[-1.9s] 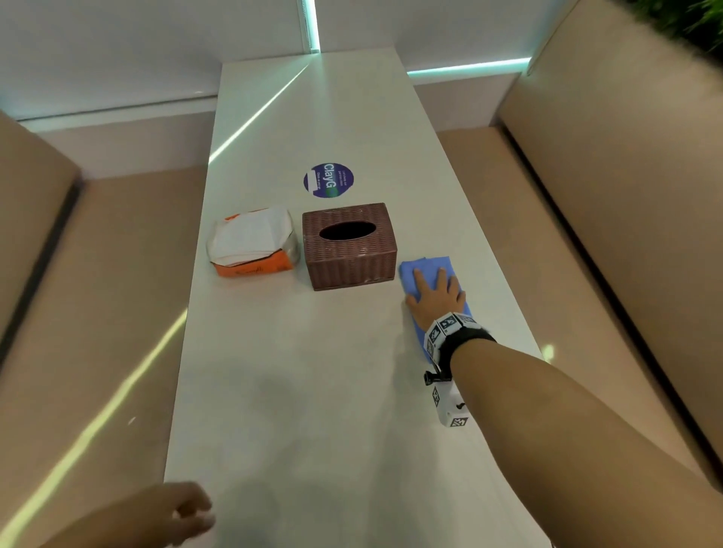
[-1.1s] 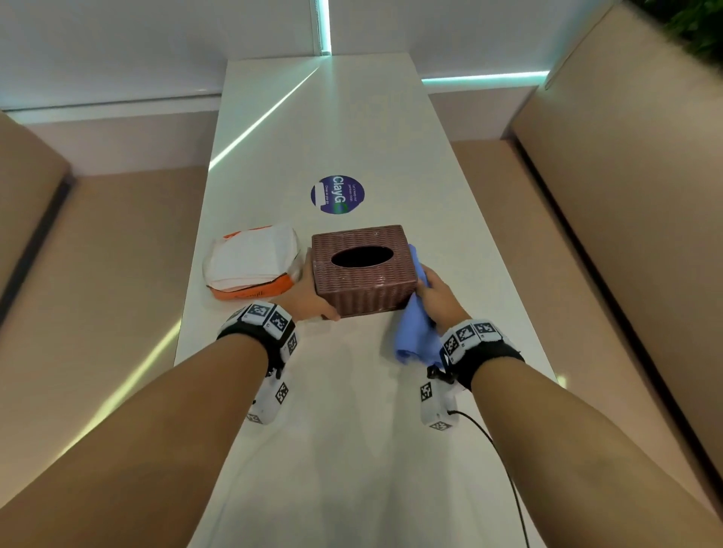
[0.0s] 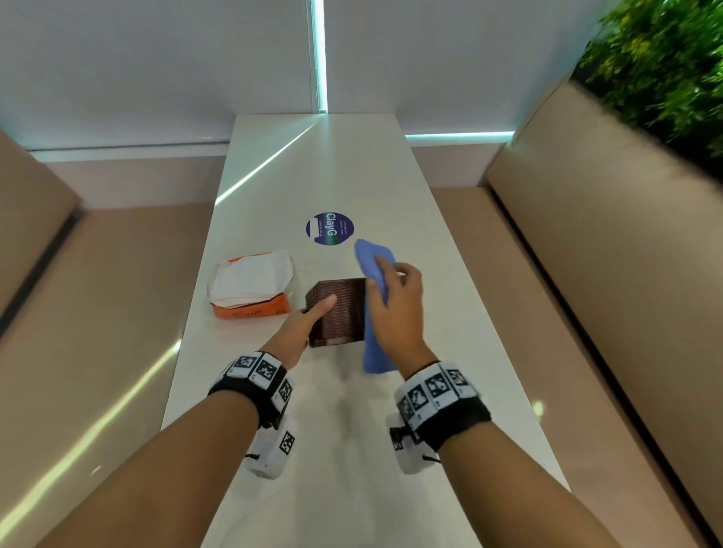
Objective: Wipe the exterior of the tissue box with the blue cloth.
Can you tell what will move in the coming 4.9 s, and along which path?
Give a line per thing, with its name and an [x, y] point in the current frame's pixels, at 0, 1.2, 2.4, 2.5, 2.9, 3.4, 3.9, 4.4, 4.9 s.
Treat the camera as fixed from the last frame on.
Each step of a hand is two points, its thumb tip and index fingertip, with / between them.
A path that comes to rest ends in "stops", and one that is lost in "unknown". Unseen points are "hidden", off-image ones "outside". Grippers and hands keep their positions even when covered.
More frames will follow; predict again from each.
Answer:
brown woven tissue box: [341, 311] [343, 307] [344, 307] [349, 307] [351, 305] [347, 314] [332, 323] [336, 321] [342, 320]
blue cloth: [376, 299] [381, 289] [385, 300] [394, 310] [402, 334] [386, 309] [357, 298] [365, 300] [368, 299]
left hand: [334, 300]/[342, 304] [335, 270]/[344, 304] [336, 291]/[339, 308] [336, 291]/[343, 302] [311, 299]/[334, 312] [339, 286]/[351, 310] [336, 288]/[347, 307] [358, 284]/[357, 308] [360, 278]/[360, 301]
right hand: [374, 278]/[378, 259] [375, 287]/[375, 265] [385, 281]/[389, 270] [395, 282]/[395, 278] [401, 289]/[385, 289] [384, 281]/[390, 260] [348, 287]/[354, 261] [354, 286]/[362, 263] [365, 284]/[371, 260]

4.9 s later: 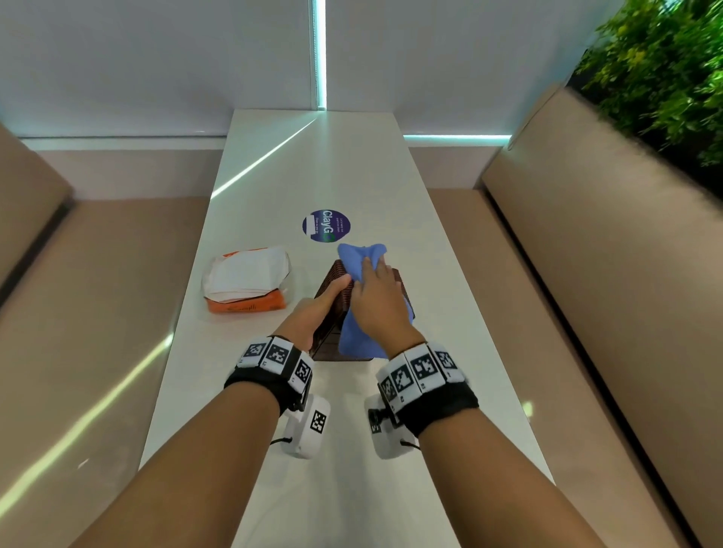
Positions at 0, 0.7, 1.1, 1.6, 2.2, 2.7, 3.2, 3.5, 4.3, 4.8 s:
brown woven tissue box: [337, 316] [343, 305] [335, 310] [336, 315] [334, 315] [331, 316] [348, 312] [347, 302] [324, 309] [349, 312]
blue cloth: [364, 296] [385, 325] [361, 309] [375, 310] [372, 312] [353, 309] [395, 339] [402, 331] [351, 296] [400, 333]
flat dark brown box lid: hidden [343, 333] [326, 337] [329, 343] [326, 343] [322, 345] [343, 340] [344, 333] hidden hidden
left hand: [356, 275]/[355, 298] [309, 292]/[345, 296] [313, 299]/[329, 309] [323, 299]/[333, 312] [323, 298]/[331, 313] [324, 299]/[330, 314] [311, 294]/[331, 306] [304, 302]/[322, 299] [326, 292]/[327, 295] [343, 309]/[316, 301]
right hand: [361, 281]/[367, 257] [380, 287]/[377, 275] [358, 293]/[367, 270] [377, 293]/[383, 271] [375, 295]/[379, 272] [349, 297]/[348, 271] [401, 300]/[384, 310] [394, 291]/[390, 293] [350, 280]/[356, 251] [402, 295]/[399, 289]

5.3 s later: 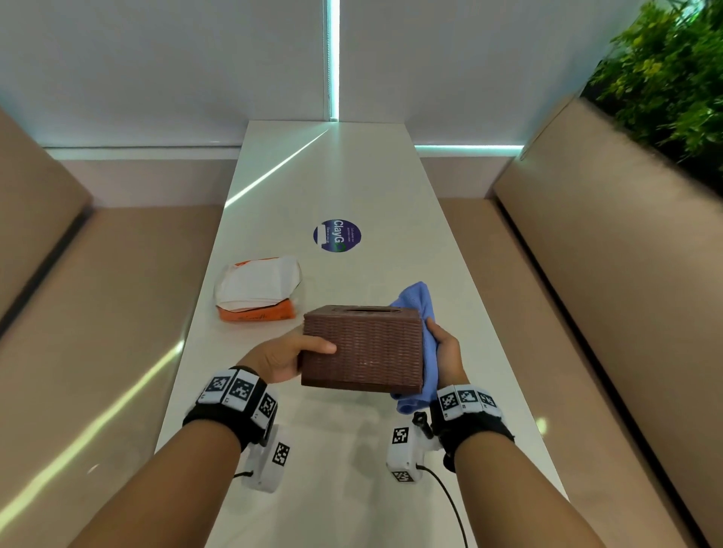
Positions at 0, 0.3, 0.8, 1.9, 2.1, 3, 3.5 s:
brown woven tissue box: [363, 348] [363, 345] [350, 341] [354, 339] [345, 347] [355, 329] [337, 343]
blue cloth: [425, 345] [416, 333] [384, 323] [387, 304] [373, 323] [403, 361] [367, 316]
left hand: [336, 354]/[351, 323] [344, 364]/[341, 317] [353, 377]/[323, 295] [349, 375]/[332, 297] [345, 372]/[336, 297] [343, 363]/[335, 295] [343, 367]/[330, 302]
right hand: [426, 318]/[400, 331] [405, 295]/[387, 298] [366, 287]/[362, 283] [385, 304]/[386, 290] [345, 316]/[337, 296] [408, 312]/[402, 313] [338, 305]/[339, 282]

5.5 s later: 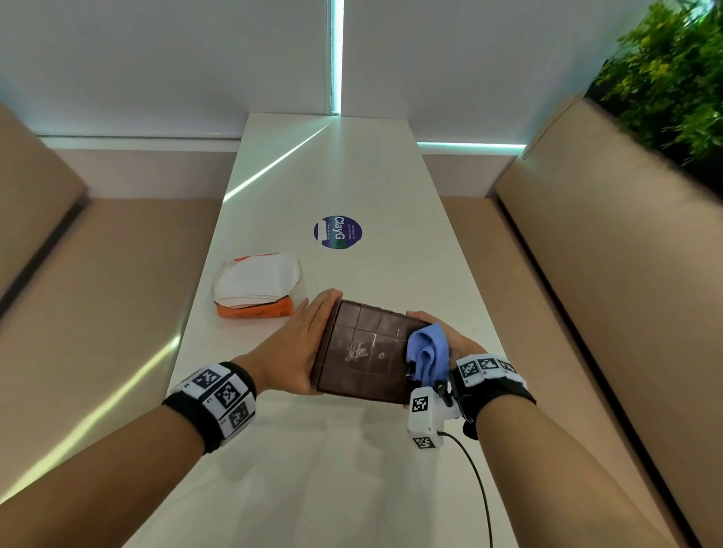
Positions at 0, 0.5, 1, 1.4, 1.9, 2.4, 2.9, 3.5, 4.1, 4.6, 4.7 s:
brown woven tissue box: [367, 351] [359, 342] [346, 344] [348, 336] [354, 334] [356, 332] [361, 328] [366, 323] [384, 314] [351, 318] [353, 319]
blue cloth: hidden [407, 354] [377, 335] [384, 334] [393, 337] [398, 344] [367, 339] [362, 336] [345, 312] [387, 317] [389, 318]
flat dark brown box lid: [368, 351] [359, 334] [346, 332] [353, 324] [360, 322] [362, 321] [369, 316] [371, 310] [381, 306] [353, 306] [354, 306]
left hand: [342, 394]/[343, 297] [345, 383]/[319, 293] [342, 380]/[328, 297] [347, 372]/[342, 293] [348, 369]/[344, 288] [342, 367]/[337, 285] [342, 361]/[339, 288] [347, 356]/[340, 283] [347, 348]/[343, 279] [341, 350]/[323, 274] [339, 351]/[321, 275]

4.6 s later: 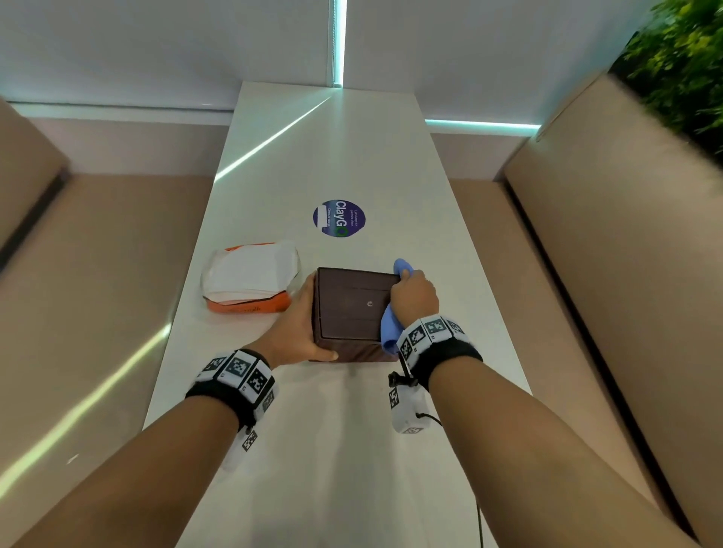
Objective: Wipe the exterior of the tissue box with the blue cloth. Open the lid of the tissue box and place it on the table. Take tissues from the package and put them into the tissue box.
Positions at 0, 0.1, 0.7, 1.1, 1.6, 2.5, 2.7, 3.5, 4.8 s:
brown woven tissue box: [354, 316] [356, 318] [361, 307] [359, 300] [333, 306] [357, 301] [359, 298] [348, 293] [348, 293]
blue cloth: [393, 316] [395, 317] [438, 315] [442, 326] [439, 318] stops
flat dark brown box lid: [357, 305] [359, 305] [362, 297] [361, 290] [329, 288] [348, 249] [386, 233] hidden [352, 386]
left hand: [344, 354]/[324, 269] [341, 356]/[322, 270] [341, 347]/[318, 266] [336, 342]/[317, 264] [345, 333]/[325, 253] [336, 333]/[311, 261] [327, 342]/[300, 278] unknown
right hand: [407, 276]/[408, 281] [412, 281]/[411, 282] [426, 304]/[439, 287] [425, 332]/[437, 307] [332, 317]/[319, 246] [319, 248]/[324, 185] [418, 202]/[415, 189] unknown

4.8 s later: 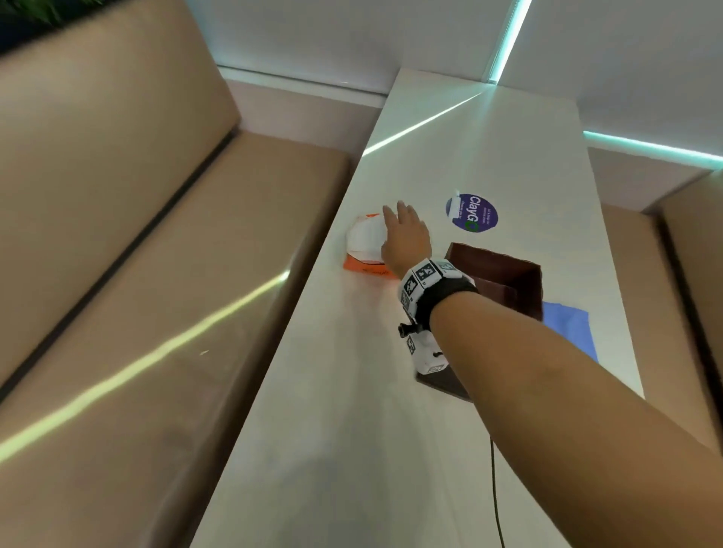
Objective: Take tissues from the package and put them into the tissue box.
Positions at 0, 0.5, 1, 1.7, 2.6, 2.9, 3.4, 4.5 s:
stack of white tissues: [373, 238] hidden hidden [384, 238] [447, 171] [475, 217] [508, 203] [522, 213]

